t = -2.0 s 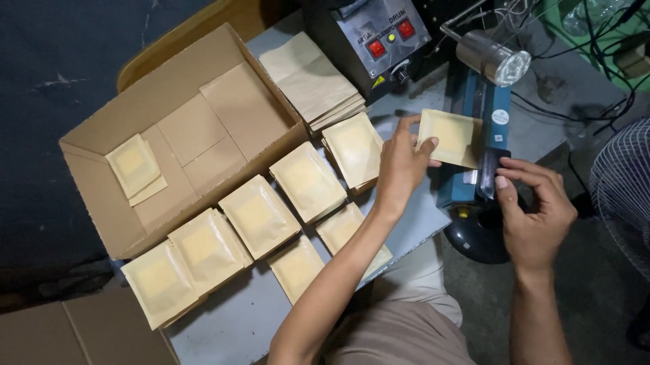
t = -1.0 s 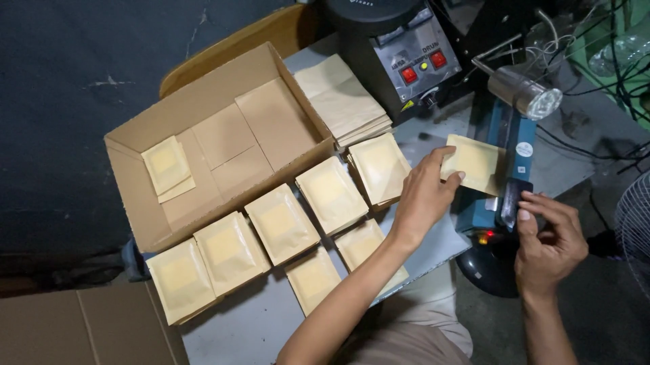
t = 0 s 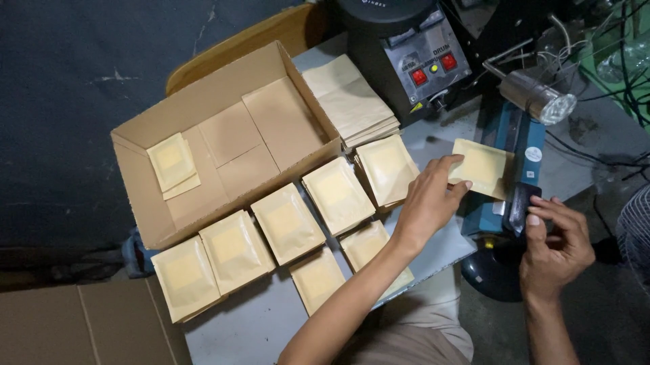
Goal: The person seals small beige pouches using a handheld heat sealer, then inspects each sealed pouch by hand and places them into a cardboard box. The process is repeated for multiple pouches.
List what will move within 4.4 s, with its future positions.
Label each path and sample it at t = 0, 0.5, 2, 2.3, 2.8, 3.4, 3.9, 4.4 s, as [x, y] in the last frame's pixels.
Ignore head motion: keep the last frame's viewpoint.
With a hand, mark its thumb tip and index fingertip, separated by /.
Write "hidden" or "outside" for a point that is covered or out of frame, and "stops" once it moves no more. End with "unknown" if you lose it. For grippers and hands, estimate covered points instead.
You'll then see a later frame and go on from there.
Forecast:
left hand: [468, 182]/[461, 157] [469, 180]/[462, 154] [476, 192]/[470, 154] [470, 200]/[470, 152] [467, 195]/[473, 151] [469, 193]/[476, 151] [466, 190]/[475, 151] [450, 193]/[478, 153]

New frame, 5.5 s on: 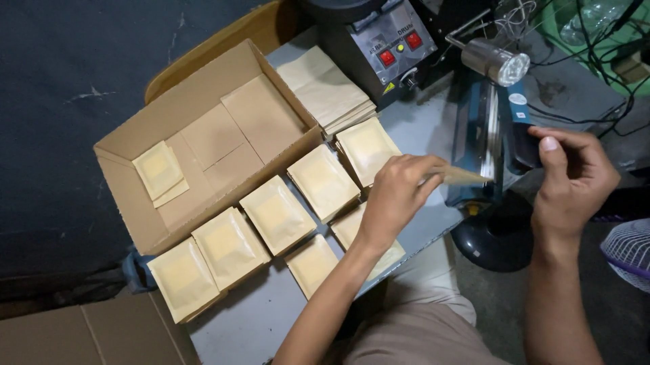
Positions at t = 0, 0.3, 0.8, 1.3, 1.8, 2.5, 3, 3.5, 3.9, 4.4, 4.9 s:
beige pouch: [457, 174] [458, 170] [463, 133] [463, 127] stops
left hand: [444, 180]/[444, 169] [444, 154]/[435, 153] [451, 118]/[436, 114] [454, 112]/[443, 112] [457, 112]/[446, 113] [435, 129]/[433, 106] [423, 130]/[428, 107] [425, 134]/[432, 106] [425, 134]/[432, 106] [429, 132]/[433, 107] [429, 138]/[432, 112]
right hand: [549, 135]/[541, 132] [543, 139]/[541, 136] [523, 163]/[523, 157] [517, 166]/[516, 161] [516, 167]/[515, 163] [513, 170]/[514, 168] stops

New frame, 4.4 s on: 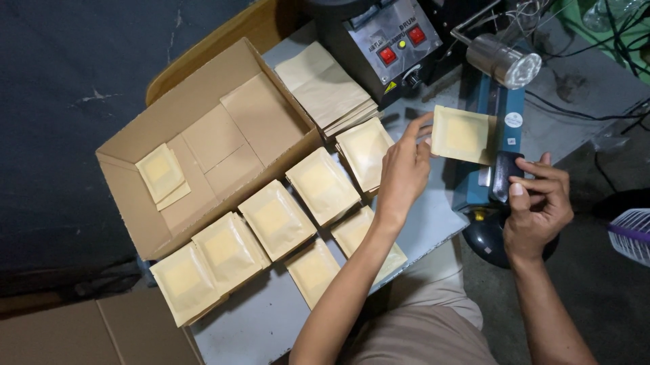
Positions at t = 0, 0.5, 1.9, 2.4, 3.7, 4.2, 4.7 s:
left hand: [428, 141]/[433, 113] [428, 148]/[431, 119] [429, 145]/[435, 119] [429, 145]/[434, 117] [431, 150]/[437, 128] [441, 162]/[447, 144] [435, 164]/[445, 150]

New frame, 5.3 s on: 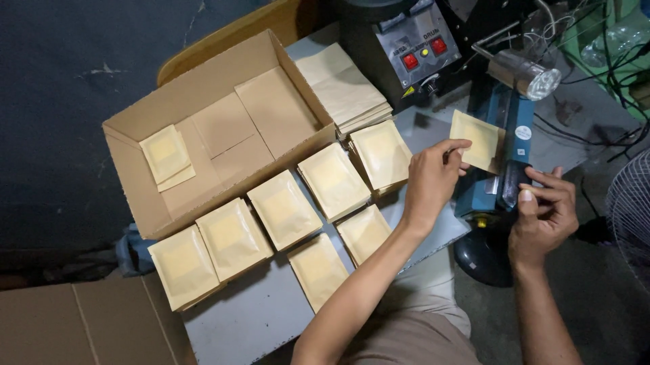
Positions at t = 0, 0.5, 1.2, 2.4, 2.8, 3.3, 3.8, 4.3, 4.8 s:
beige pouch: [476, 141] [433, 144] [341, 160] [241, 172] [250, 165] [281, 170] [275, 173] [249, 166] [245, 170]
blue heat sealer with hinged arm: [511, 146] [509, 147] [493, 153] stops
left hand: [458, 151]/[471, 144] [406, 168]/[393, 136] [320, 193]/[294, 152] [204, 139]/[213, 144] [235, 143]/[223, 144] [273, 153]/[264, 144] [257, 147]/[256, 152] [203, 131]/[224, 139] [218, 119]/[237, 139]
right hand: [529, 192]/[529, 189] [556, 173]/[549, 175] [375, 134]/[379, 141] [257, 161]/[265, 162] [268, 125]/[276, 150] [270, 126]/[310, 142] [263, 117]/[309, 142] [264, 128]/[279, 137] [254, 138]/[236, 139]

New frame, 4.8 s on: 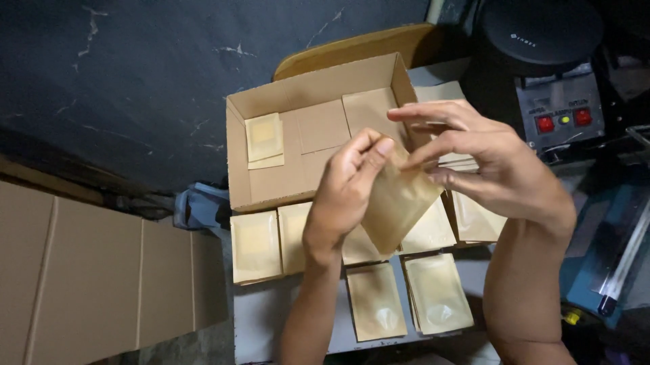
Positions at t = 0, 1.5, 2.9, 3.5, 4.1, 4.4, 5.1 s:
beige pouch: [398, 198] [385, 168] [412, 188] [409, 180] [413, 156] [414, 132] [403, 144]
left hand: [388, 143]/[391, 164] [368, 142]/[369, 142] [410, 169]/[409, 164] [400, 157]/[397, 154] [410, 175]/[396, 134] [368, 150]/[354, 106] [388, 150]/[388, 130]
right hand: [423, 173]/[403, 167] [431, 149]/[419, 161] [415, 151]/[433, 172] [422, 145]/[439, 173] [433, 127]/[441, 134] [426, 143]/[433, 130] [428, 117]/[435, 111]

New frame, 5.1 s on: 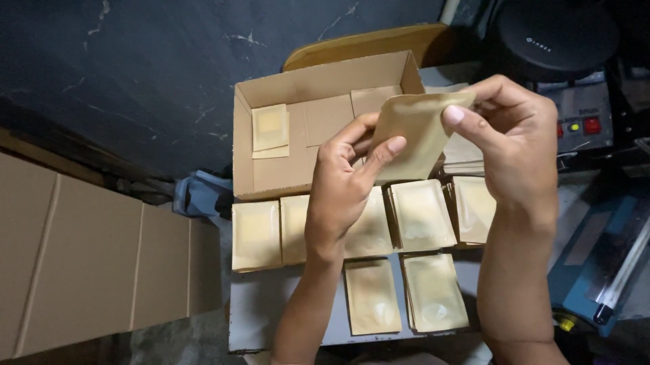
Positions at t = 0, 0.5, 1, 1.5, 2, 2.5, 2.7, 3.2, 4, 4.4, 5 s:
beige pouch: [416, 136] [405, 155] [393, 193] [350, 228] [291, 313] [294, 327] [303, 323] stops
left hand: [402, 140]/[403, 122] [389, 137]/[395, 131] [376, 184]/[378, 168] [317, 254]/[315, 247] [271, 328]/[272, 321] [280, 344]/[275, 343] [285, 335]/[276, 346] [298, 337]/[280, 322] [348, 353]/[340, 345] [336, 347]/[336, 343] [345, 348]/[346, 348]
right hand: [444, 110]/[451, 105] [432, 131]/[441, 129] [420, 164]/[429, 158] [368, 204]/[378, 201] [307, 294]/[290, 278] [327, 330]/[312, 316] outside/[312, 341] outside/[314, 344] [372, 356]/[363, 324] [379, 341]/[385, 338] [371, 354]/[373, 336]

